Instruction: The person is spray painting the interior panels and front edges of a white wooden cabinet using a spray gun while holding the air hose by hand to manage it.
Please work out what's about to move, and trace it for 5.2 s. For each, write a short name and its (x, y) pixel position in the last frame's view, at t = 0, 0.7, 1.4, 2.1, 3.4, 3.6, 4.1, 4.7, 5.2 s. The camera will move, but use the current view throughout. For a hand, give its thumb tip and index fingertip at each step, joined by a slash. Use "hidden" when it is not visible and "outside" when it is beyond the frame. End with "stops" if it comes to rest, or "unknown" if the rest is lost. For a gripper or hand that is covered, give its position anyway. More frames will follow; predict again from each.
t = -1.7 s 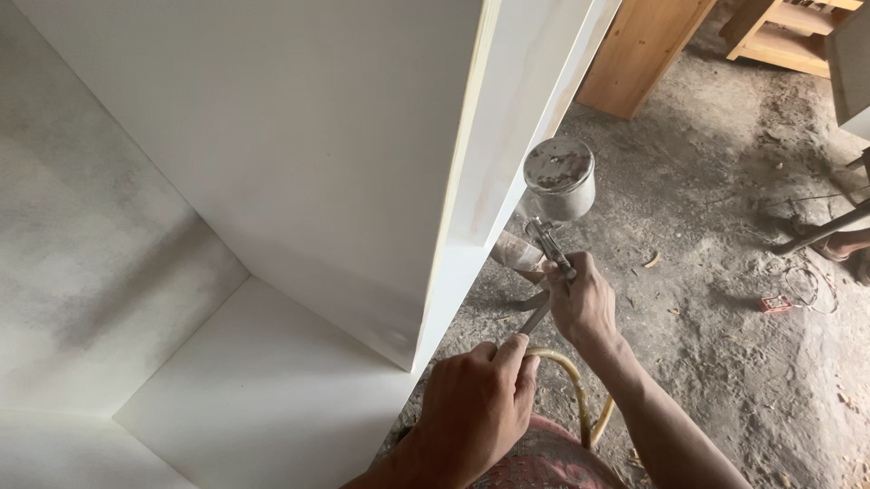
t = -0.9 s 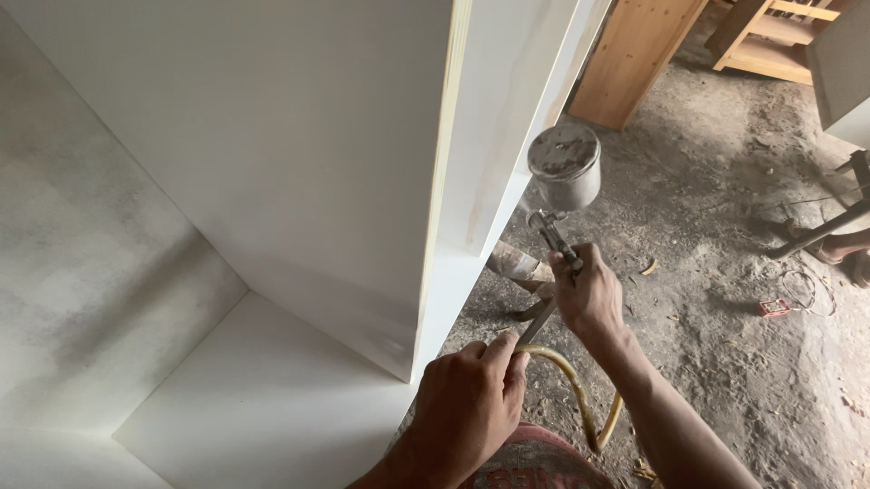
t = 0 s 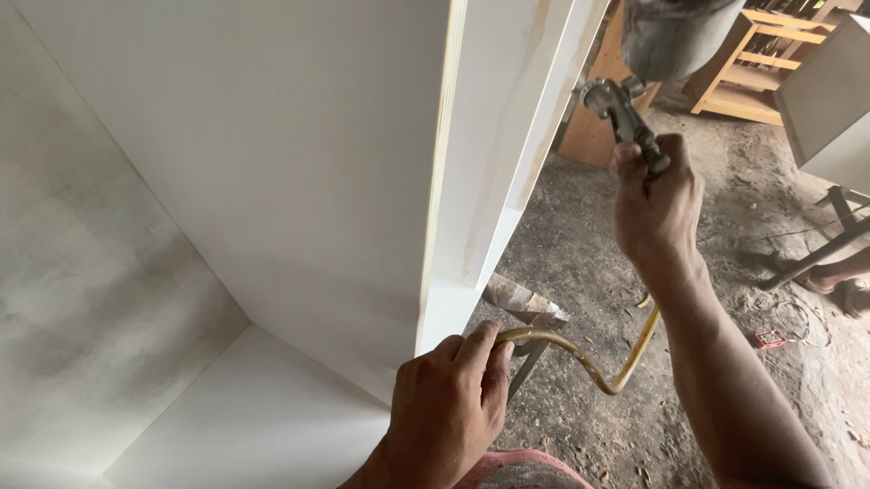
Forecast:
metal spray gun with paint cup: (636, 84) (722, 2) (610, 98) (676, 9) outside outside outside outside outside
yellow air hose: (598, 376) (607, 337) (613, 383) (612, 348) (612, 346) (608, 317) (616, 329) (569, 285) (595, 299)
left hand: (508, 352)/(495, 331) (521, 352)/(507, 311) (524, 352)/(510, 312) (524, 349)/(511, 309) (528, 338)/(512, 300) (528, 329)/(511, 288) (529, 321)/(511, 281) (524, 326)/(506, 285) (526, 335)/(508, 294)
right hand: (632, 142)/(639, 162) (724, 35)/(707, 61) (616, 152)/(626, 177) (674, 46)/(678, 77) (685, 50)/(673, 81) outside/(687, 13) outside/(680, 21) outside outside

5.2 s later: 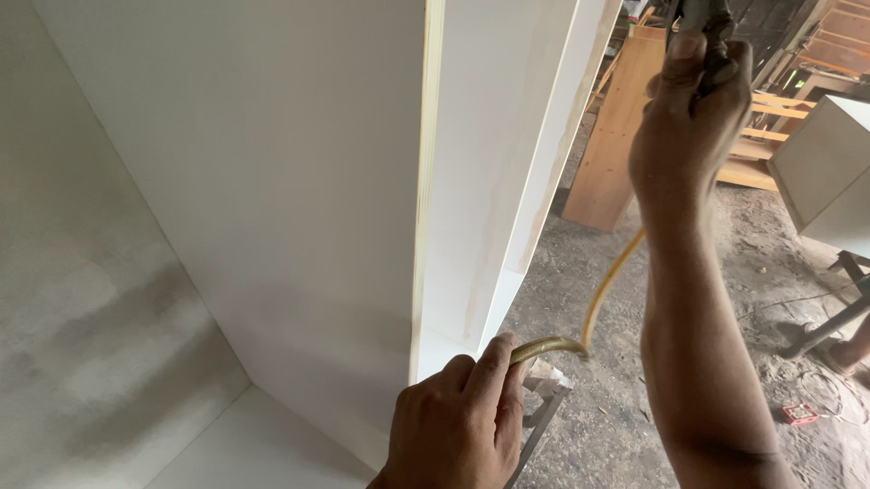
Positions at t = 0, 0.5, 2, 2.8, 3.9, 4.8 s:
metal spray gun with paint cup: (703, 19) (642, 81) (570, 140) (546, 142) (428, 152) (410, 166)
yellow air hose: (585, 345) (620, 400) (594, 414) (580, 403) (519, 356) (515, 356)
left hand: (520, 380)/(502, 339) (526, 388)/(508, 344) (522, 405)/(508, 360) (519, 402)/(502, 356) (495, 370)/(473, 344) (491, 375)/(471, 344)
right hand: (694, 46)/(676, 72) (655, 114)/(655, 159) (573, 187)/(587, 207) (545, 190)/(562, 208) (425, 197)/(447, 203) (413, 208)/(431, 214)

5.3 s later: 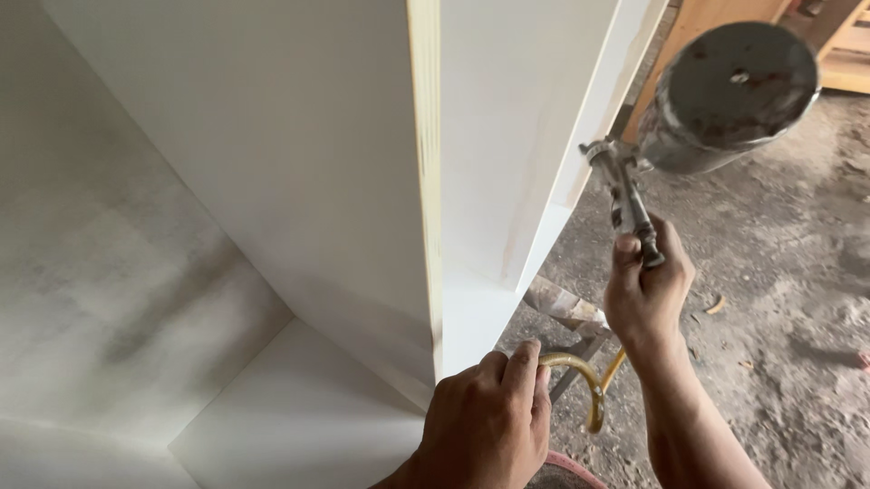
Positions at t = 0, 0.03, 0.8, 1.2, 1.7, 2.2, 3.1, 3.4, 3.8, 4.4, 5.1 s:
metal spray gun with paint cup: (647, 158) (651, 159) (489, 179) (477, 184) (487, 191) (575, 170) (542, 253) (532, 262) (520, 271) (500, 262) (535, 273)
yellow air hose: (595, 391) (594, 392) (569, 391) (560, 386) (563, 394) (576, 405) (572, 434) (570, 431) (570, 434) (558, 427) (564, 441)
left hand: (546, 382)/(528, 348) (546, 384)/(529, 350) (541, 396)/(529, 364) (533, 395)/(520, 365) (534, 398)/(520, 365) (536, 412)/(523, 381) (537, 409)/(524, 396) (536, 405)/(522, 399) (537, 409)/(525, 397) (527, 405)/(514, 399) (532, 410)/(519, 406)
right hand: (628, 240)/(624, 227) (628, 237)/(627, 228) (490, 226)/(508, 228) (477, 227)/(497, 228) (488, 233)/(506, 241) (576, 235)/(570, 215) (542, 293)/(560, 301) (530, 300)/(548, 304) (520, 305)/(536, 312) (501, 298)/(518, 304) (532, 312)/(550, 317)

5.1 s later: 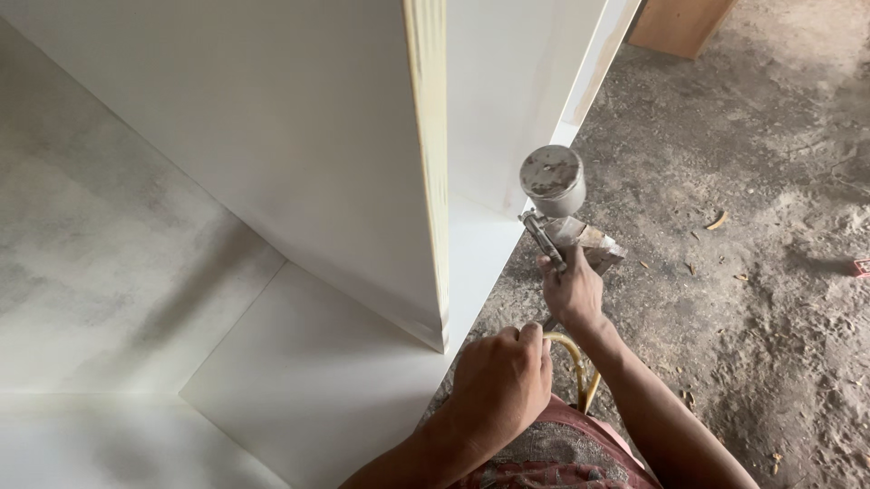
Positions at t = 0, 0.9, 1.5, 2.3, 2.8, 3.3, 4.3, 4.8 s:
metal spray gun with paint cup: (546, 216) (543, 220) (538, 229) (566, 198) (600, 133) (543, 175) (534, 187) (595, 139)
yellow air hose: (580, 376) (579, 375) (575, 373) (578, 370) (575, 351) (576, 356) (581, 358) (599, 361)
left hand: (547, 349)/(534, 346) (548, 351)/(537, 348) (545, 349)/(534, 343) (542, 341)/(527, 337) (533, 334)/(520, 334) (541, 336)/(527, 336) (546, 338)/(532, 339) (550, 340)/(537, 334)
right hand: (544, 256)/(562, 260) (540, 256)/(559, 258) (534, 266)/(553, 265) (563, 241)/(580, 243) (589, 197)/(599, 194) (543, 220)/(560, 220) (536, 223)/(553, 227) (591, 188)/(604, 195)

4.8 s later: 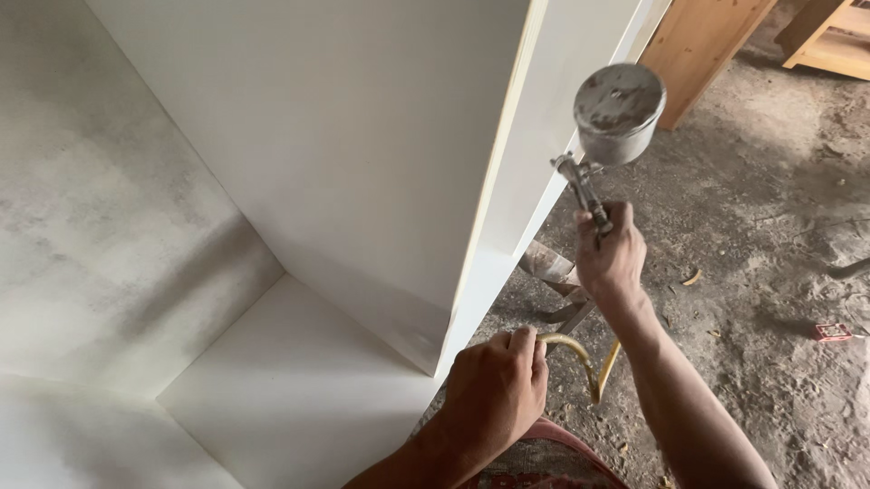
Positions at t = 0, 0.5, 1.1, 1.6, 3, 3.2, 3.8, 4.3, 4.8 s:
metal spray gun with paint cup: (594, 163) (693, 90) (627, 145) (584, 179) (543, 238) (558, 244) (632, 237) (407, 244) (321, 216)
yellow air hose: (591, 375) (606, 358) (611, 382) (605, 387) (578, 392) (558, 404) (532, 449) (443, 400) (387, 303)
left hand: (545, 352)/(531, 345) (557, 356)/(541, 344) (565, 362)/(551, 346) (566, 364)/(550, 362) (532, 372)/(524, 368) (491, 381)/(487, 384) (389, 436)/(395, 426) (372, 404)/(363, 368) (403, 339)/(375, 305)
right hand: (588, 208)/(599, 217) (668, 162)/(677, 167) (617, 195)/(631, 205) (582, 223)/(600, 230) (545, 267)/(557, 273) (560, 293)/(569, 280) (620, 278)/(612, 264) (419, 286)/(411, 293) (318, 247)/(342, 248)

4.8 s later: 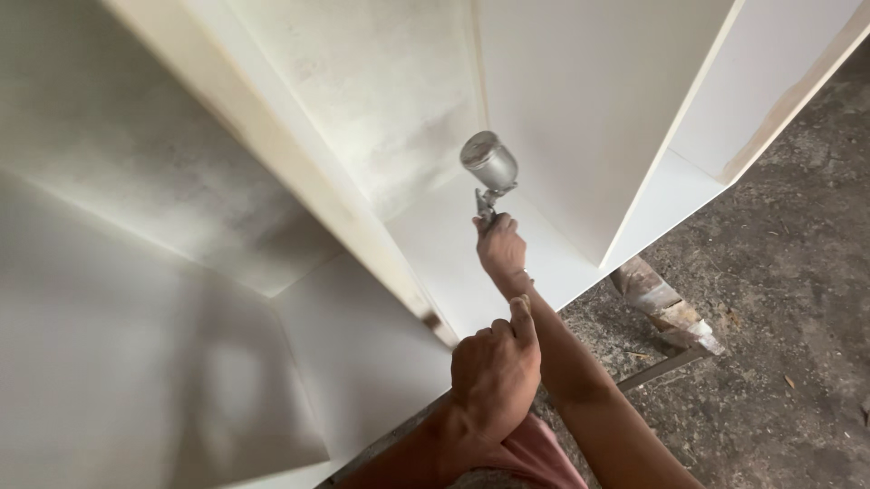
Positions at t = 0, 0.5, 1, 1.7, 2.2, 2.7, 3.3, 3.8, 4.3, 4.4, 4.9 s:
metal spray gun with paint cup: (489, 190) (486, 195) (494, 190) (657, 214) (738, 153) (661, 226) (594, 260) (727, 267) (695, 254) (677, 227) (518, 15)
yellow air hose: (522, 300) (521, 299) (523, 302) (662, 446) outside (598, 428) (768, 402) (805, 422) (803, 405) (761, 410) (684, 320)
left hand: (526, 342)/(510, 297) (521, 321)/(499, 283) (522, 334)/(502, 283) (550, 422)/(545, 373) (733, 338)/(677, 229) (683, 318)/(674, 332) (619, 350)/(605, 366) (707, 332)/(663, 274) (636, 300)/(632, 276) (627, 277)/(615, 253) (504, 51)/(510, 81)
right hand: (476, 219)/(499, 226) (470, 222)/(494, 227) (477, 217)/(500, 225) (642, 280)/(640, 274) (735, 250)/(681, 257) (589, 475)/(593, 480) outside (835, 323)/(867, 308) outside/(858, 315) (824, 316)/(813, 322) (760, 230)/(730, 231)

